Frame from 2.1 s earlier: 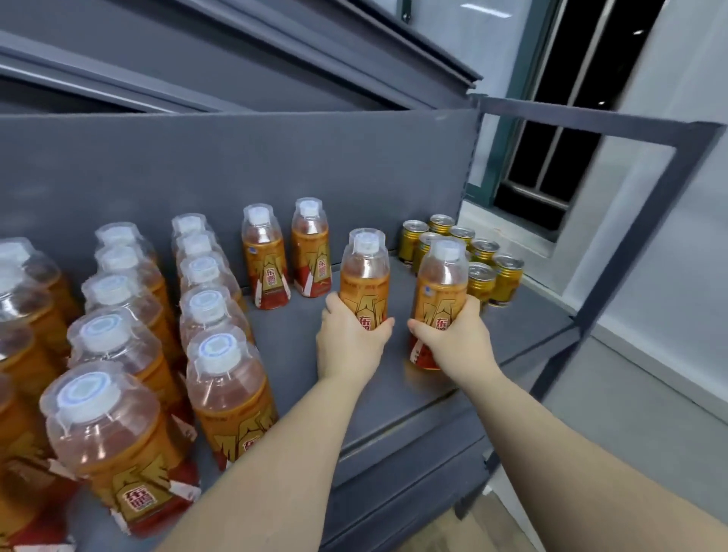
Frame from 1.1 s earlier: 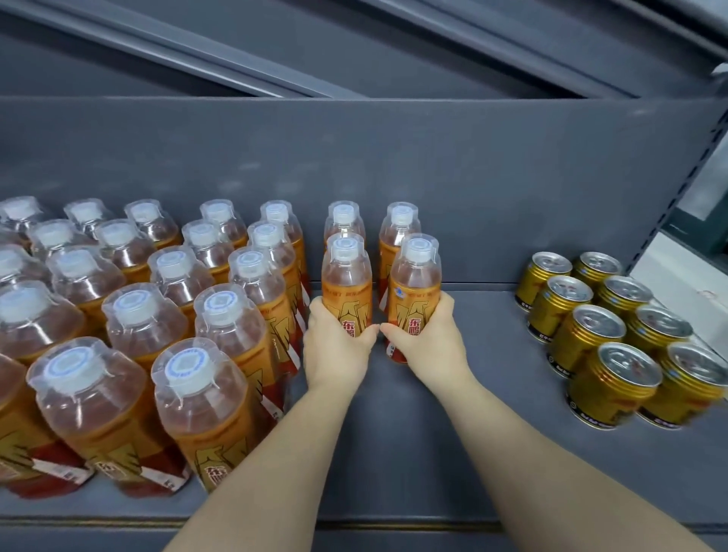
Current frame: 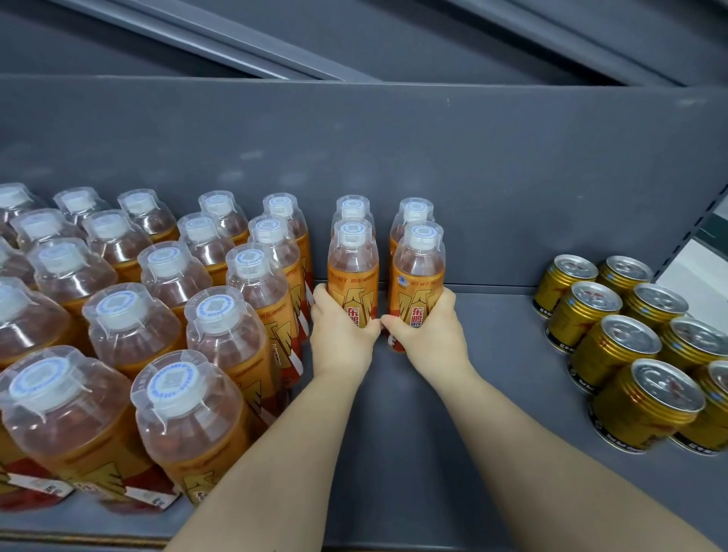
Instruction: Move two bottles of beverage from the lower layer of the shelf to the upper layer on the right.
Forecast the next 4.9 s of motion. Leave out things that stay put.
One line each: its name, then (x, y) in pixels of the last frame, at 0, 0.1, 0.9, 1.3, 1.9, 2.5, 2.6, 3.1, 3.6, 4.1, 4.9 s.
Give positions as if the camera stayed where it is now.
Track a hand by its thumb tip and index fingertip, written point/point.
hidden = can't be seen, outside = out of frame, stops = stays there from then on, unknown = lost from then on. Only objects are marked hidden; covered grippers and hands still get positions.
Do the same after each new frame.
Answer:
left hand: (379, 315)/(327, 284) (379, 319)/(331, 289) (375, 329)/(321, 295) (394, 414)/(365, 356) outside outside outside outside outside outside outside
right hand: (383, 316)/(422, 291) (386, 318)/(422, 294) (394, 339)/(451, 302) (426, 396)/(455, 353) outside/(354, 545) outside outside outside outside outside outside

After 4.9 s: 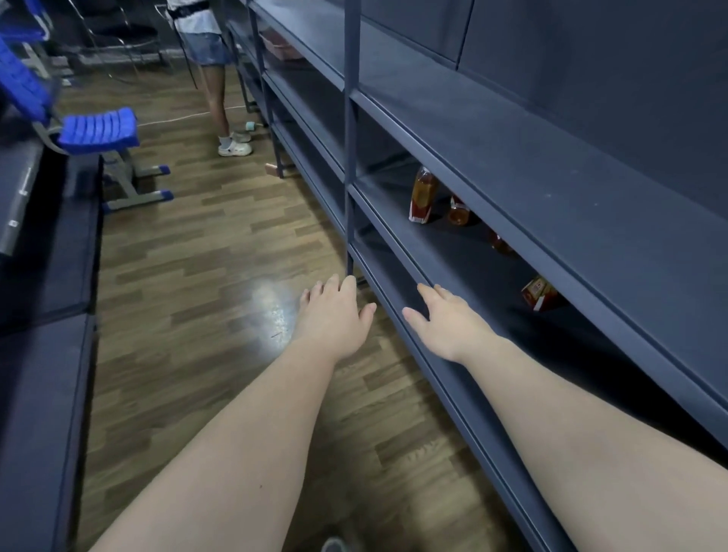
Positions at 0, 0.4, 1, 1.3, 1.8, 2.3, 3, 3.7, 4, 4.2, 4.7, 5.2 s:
left hand: (369, 302)/(350, 297) (367, 249)/(351, 247) (366, 204)/(356, 198) (371, 200)/(366, 188) (406, 219)/(403, 202) (432, 208)/(411, 181) (429, 211)/(414, 188) (430, 211)/(415, 191) (430, 211)/(415, 192) (430, 211)/(415, 192) (430, 211)/(415, 192) (434, 217)/(415, 197)
right hand: (407, 306)/(421, 280) (392, 252)/(407, 237) (385, 213)/(401, 206) (385, 212)/(404, 208) (419, 225)/(440, 218) (445, 214)/(472, 203) (444, 208)/(469, 195) (441, 221)/(460, 214) (437, 223)/(460, 208) (443, 220)/(462, 209) (452, 218)/(476, 220) (443, 228)/(474, 225)

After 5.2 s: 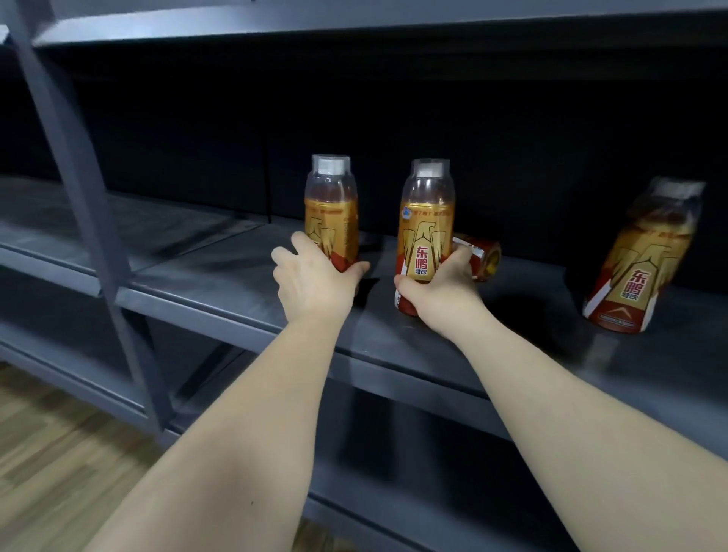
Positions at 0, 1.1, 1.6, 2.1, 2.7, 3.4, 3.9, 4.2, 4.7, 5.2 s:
orange drink bottle with clear cap: (331, 222) (337, 226) (332, 228) (335, 210) outside hidden hidden hidden hidden hidden
orange drink bottle with clear cap: (424, 236) (417, 235) (404, 230) (429, 223) hidden hidden hidden hidden hidden hidden
left hand: (367, 262)/(305, 243) (374, 253)/(317, 243) (363, 254)/(313, 245) (374, 263)/(310, 243) outside/(674, 235) unknown
right hand: (395, 274)/(443, 246) (387, 259)/(432, 244) (371, 267)/(414, 256) (378, 278)/(441, 260) outside unknown

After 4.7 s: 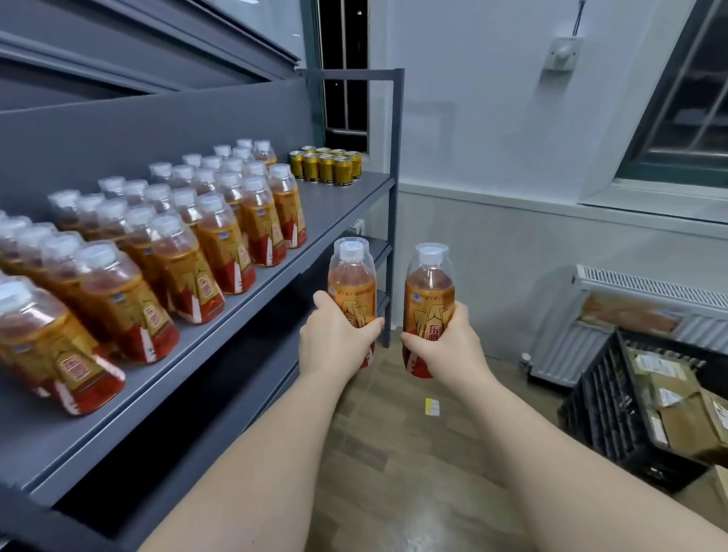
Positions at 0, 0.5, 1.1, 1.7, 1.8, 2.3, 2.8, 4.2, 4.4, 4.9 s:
orange drink bottle with clear cap: (351, 299) (389, 231) (351, 187) (310, 179) (301, 180) (278, 188) (269, 190) (259, 191) stops
orange drink bottle with clear cap: (428, 308) (440, 235) (394, 190) (342, 182) (332, 183) (296, 188) (286, 189) (274, 189) stops
left hand: (382, 314)/(334, 302) (414, 239)/(375, 234) (370, 191)/(342, 191) (327, 181)/(302, 184) (318, 181)/(293, 185) (295, 189)/(274, 194) (288, 192)/(262, 195) (281, 201)/(255, 197) (283, 200)/(253, 197) (298, 199)/(273, 196)
right hand: (401, 330)/(436, 299) (426, 248)/(447, 226) (383, 197)/(398, 179) (339, 186)/(346, 171) (331, 186)/(335, 171) (302, 194)/(302, 176) (294, 196)/(292, 180) (286, 200)/(287, 189) (287, 200)/(287, 189) (307, 195)/(303, 186)

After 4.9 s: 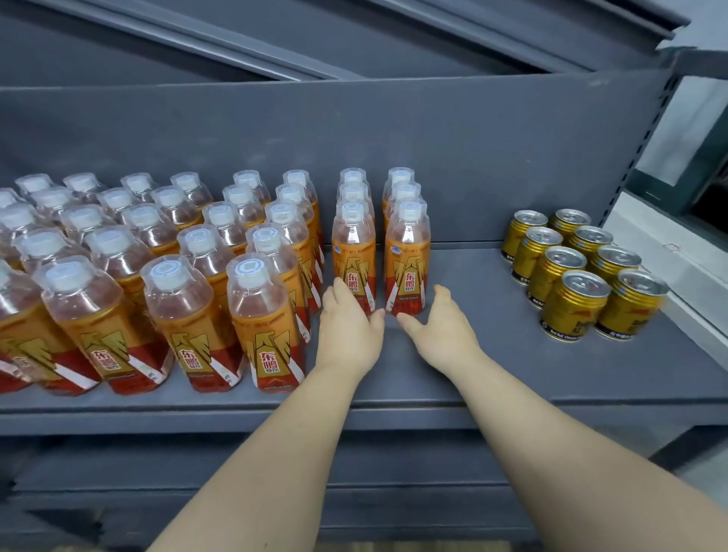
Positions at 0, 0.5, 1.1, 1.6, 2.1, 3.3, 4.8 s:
left hand: (379, 308)/(343, 279) (371, 383)/(347, 331) (176, 521)/(162, 450) outside outside outside outside
right hand: (399, 312)/(429, 287) (377, 374)/(407, 332) (175, 540)/(234, 458) outside outside outside outside

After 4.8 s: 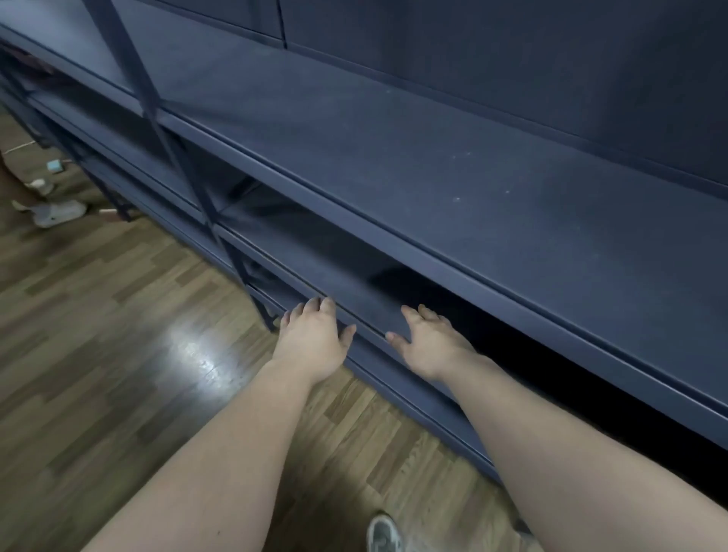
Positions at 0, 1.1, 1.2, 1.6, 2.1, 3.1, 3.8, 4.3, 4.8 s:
orange drink bottle with clear cap: (404, 228) (404, 228) (404, 228) (404, 228) (404, 228) (402, 219) (412, 248) (414, 250) (421, 226)
orange drink bottle with clear cap: (473, 280) (473, 280) (473, 280) (473, 280) (473, 280) (460, 253) stops
left hand: (353, 323)/(329, 302) (359, 293)/(354, 269) (369, 290)/(364, 267) (390, 272)/(389, 249) (407, 274)/(401, 254) (427, 225)/(416, 203) (420, 244)/(415, 236) (421, 239)/(402, 227) (420, 254)/(410, 218)
right hand: (388, 332)/(404, 303) (364, 300)/(388, 282) (371, 296)/(394, 277) (390, 280)/(407, 260) (410, 286)/(430, 269) (442, 256)/(470, 254) stops

